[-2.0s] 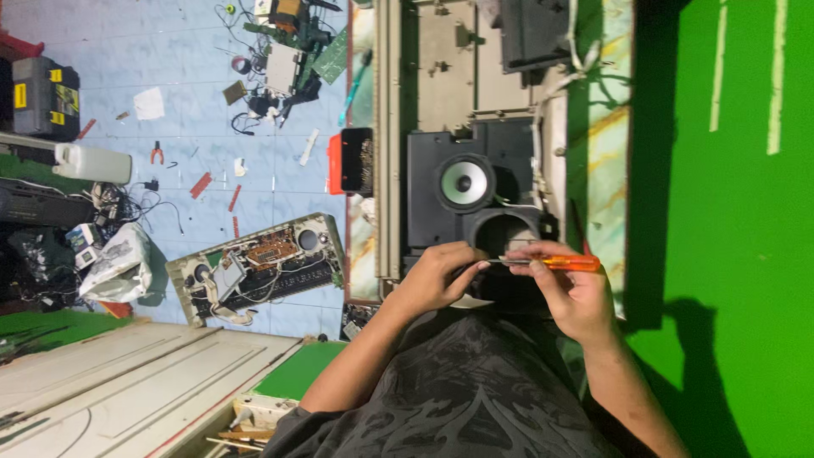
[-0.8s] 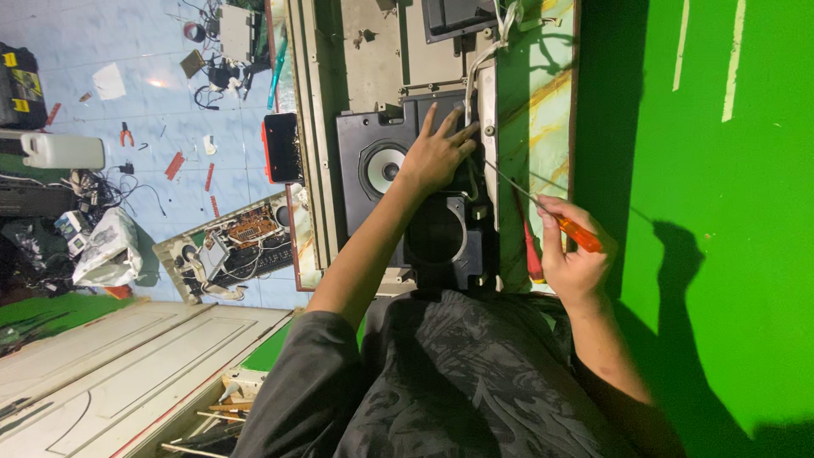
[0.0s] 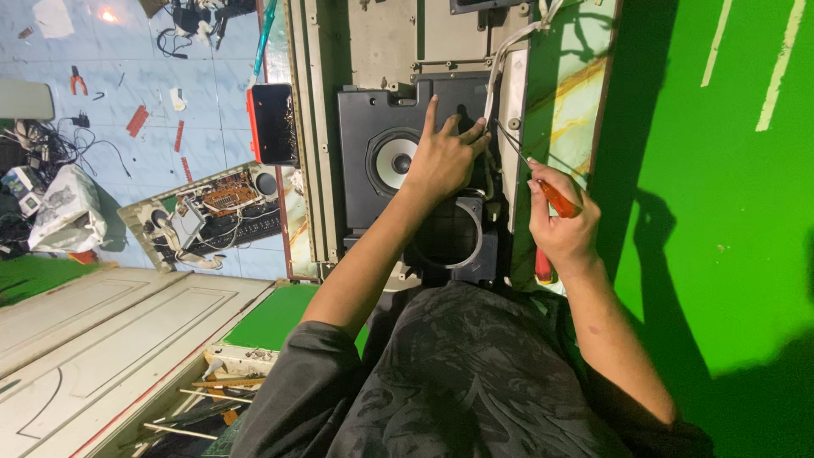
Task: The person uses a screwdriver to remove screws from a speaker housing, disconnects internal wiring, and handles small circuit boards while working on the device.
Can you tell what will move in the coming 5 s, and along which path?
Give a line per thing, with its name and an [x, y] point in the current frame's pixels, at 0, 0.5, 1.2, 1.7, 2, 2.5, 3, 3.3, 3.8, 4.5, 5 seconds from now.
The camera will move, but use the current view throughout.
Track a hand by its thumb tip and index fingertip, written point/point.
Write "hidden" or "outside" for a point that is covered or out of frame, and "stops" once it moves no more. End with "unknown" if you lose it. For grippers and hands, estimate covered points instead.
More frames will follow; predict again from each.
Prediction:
orange-handled screwdriver: [544, 187] [544, 185] [530, 114] [524, 96] [529, 104] [543, 106] [542, 99] [543, 86] [545, 63] [545, 87] [534, 106]
left hand: [467, 154]/[485, 135] [468, 154]/[487, 135] [499, 130]/[513, 107] [514, 121]/[522, 112] [516, 124]/[522, 114] [511, 121]/[518, 111] [532, 115]/[547, 84] [530, 132]/[540, 112] [530, 128]/[539, 109] [535, 105]/[541, 81] [524, 122]/[530, 102]
right hand: [534, 182]/[537, 173] [535, 180]/[538, 171] [518, 115]/[517, 103] [536, 87]/[538, 72] [544, 95]/[539, 77] [531, 95]/[556, 109] [549, 96]/[570, 95] [537, 125]/[542, 107] [535, 94]/[548, 68] [536, 90]/[551, 76] [526, 115]/[532, 87]

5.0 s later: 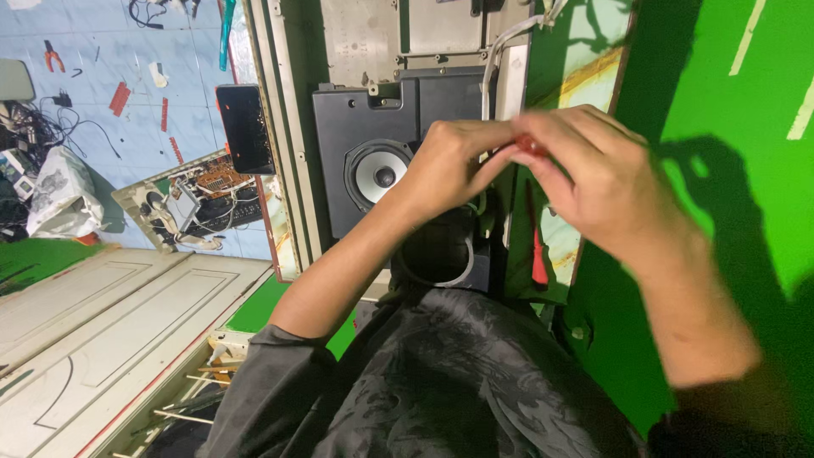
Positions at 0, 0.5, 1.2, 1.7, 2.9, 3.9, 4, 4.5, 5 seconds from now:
orange-handled screwdriver: [527, 144] [501, 140] [527, 133] [532, 137] [548, 140] [523, 141] [527, 136] [536, 166] [539, 137]
left hand: [515, 156]/[523, 133] [489, 155]/[502, 142] [514, 139]/[512, 127] [505, 149]/[521, 130] [514, 149]/[529, 132] [510, 146]/[517, 133] [514, 145]/[518, 128] [512, 160]/[525, 131] [518, 153]/[516, 140]
right hand: [514, 160]/[522, 130] [492, 144]/[488, 129] [536, 140]/[533, 89] [519, 140]/[532, 89] [549, 139]/[577, 86] [510, 162]/[524, 103] [526, 146]/[536, 100] [524, 163]/[534, 130] [538, 143]/[555, 131]

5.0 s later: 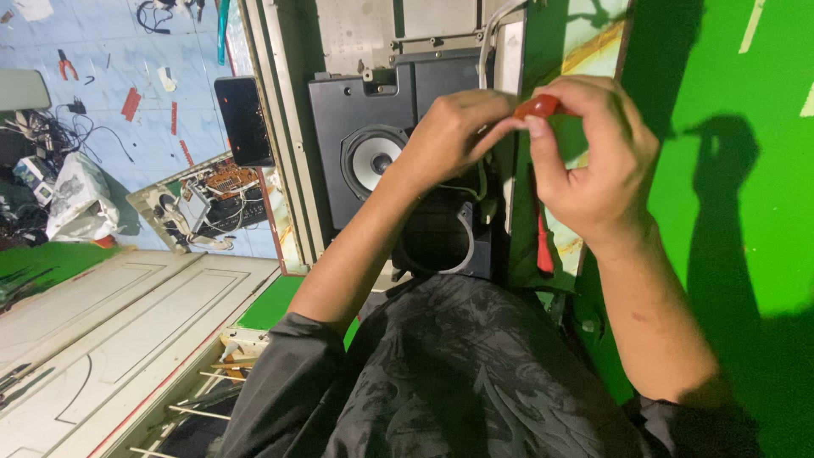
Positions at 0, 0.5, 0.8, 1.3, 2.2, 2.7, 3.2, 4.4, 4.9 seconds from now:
orange-handled screwdriver: [532, 108] [430, 29] [457, 21] [456, 22] [489, 92] [384, 319] [291, 346] [269, 328] [214, 286]
left hand: [513, 128]/[511, 115] [452, 77]/[438, 99] [476, 89]/[447, 79] [482, 99]/[446, 75] [482, 171]/[469, 172] [408, 370]/[412, 357] [304, 384]/[311, 380] [292, 365]/[295, 361] [231, 329]/[235, 326]
right hand: [529, 111]/[545, 97] [504, 125]/[509, 105] [504, 120]/[498, 113] [495, 112]/[494, 107] [516, 209]/[519, 195] [424, 360]/[423, 349] [319, 385]/[320, 374] [303, 370]/[302, 359] [238, 334]/[242, 323]

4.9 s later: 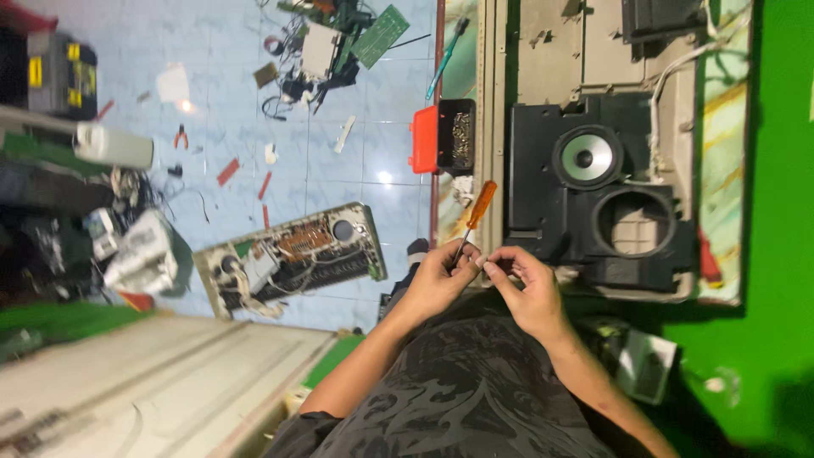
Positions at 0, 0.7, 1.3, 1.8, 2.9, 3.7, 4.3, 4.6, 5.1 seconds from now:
orange-handled screwdriver: [473, 220] [432, 201] [433, 205] [432, 152] [466, 129] [439, 79] [466, 88] [510, 89] [532, 107]
left hand: [482, 263]/[478, 265] [413, 246]/[413, 245] [421, 249]/[416, 250] [404, 188]/[406, 187] [429, 113]/[432, 120] [442, 20]/[454, 30] [494, 63]/[512, 65] [534, 75]/[561, 75] [562, 97]/[594, 94]
right hand: [488, 269]/[488, 261] [417, 254]/[421, 247] [425, 255]/[429, 250] [409, 195]/[416, 189] [459, 126]/[464, 119] [443, 71]/[449, 71] [463, 86]/[477, 80] [506, 88]/[517, 90] [528, 105]/[535, 108]

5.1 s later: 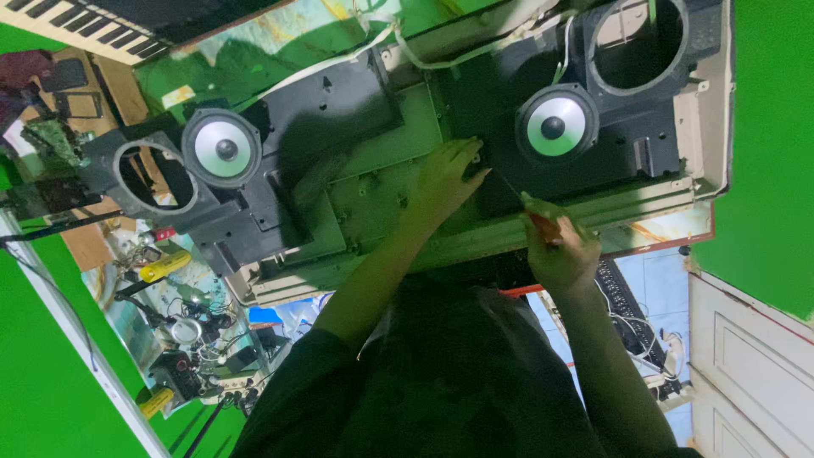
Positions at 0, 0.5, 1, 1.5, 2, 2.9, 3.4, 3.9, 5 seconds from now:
orange-handled screwdriver: [535, 218] [531, 211] [537, 212] [511, 156] [509, 153] [509, 146] [508, 141] [531, 154] [520, 154]
left hand: [487, 172]/[479, 140] [489, 164]/[478, 141] [489, 165]/[477, 141] [490, 166]/[501, 146] [500, 164]/[511, 153] [494, 163]/[494, 158] [514, 156]/[504, 149] [518, 161]/[514, 155] [500, 161]/[506, 153]
right hand: [530, 220]/[539, 216] [521, 206]/[528, 194] [527, 209]/[533, 197] [514, 169]/[504, 153] [526, 170]/[523, 155] [502, 175]/[505, 159] [518, 147]/[527, 130] [530, 163]/[536, 142] [527, 164]/[519, 151]

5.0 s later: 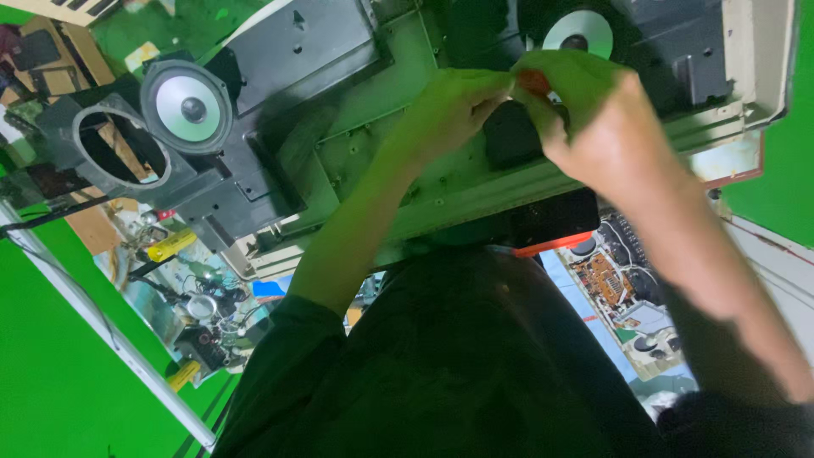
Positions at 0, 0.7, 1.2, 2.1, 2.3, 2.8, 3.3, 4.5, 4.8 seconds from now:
orange-handled screwdriver: [529, 83] [554, 50] [529, 65] [571, 82] [547, 83] [536, 75] [464, 26] [442, 56] [439, 58]
left hand: [505, 98]/[512, 87] [525, 82]/[525, 64] [514, 84]/[521, 70] [531, 101]/[531, 84] [525, 94]/[536, 78] [522, 91]/[526, 77] [464, 62]/[466, 65] [459, 85]/[451, 92] [454, 90]/[449, 95]
right hand: [538, 91]/[527, 74] [545, 59]/[550, 22] [532, 74]/[531, 22] [562, 84]/[570, 62] [568, 94]/[558, 71] [553, 96]/[545, 71] [529, 102]/[532, 90] [472, 85]/[488, 76] [486, 89]/[497, 74]

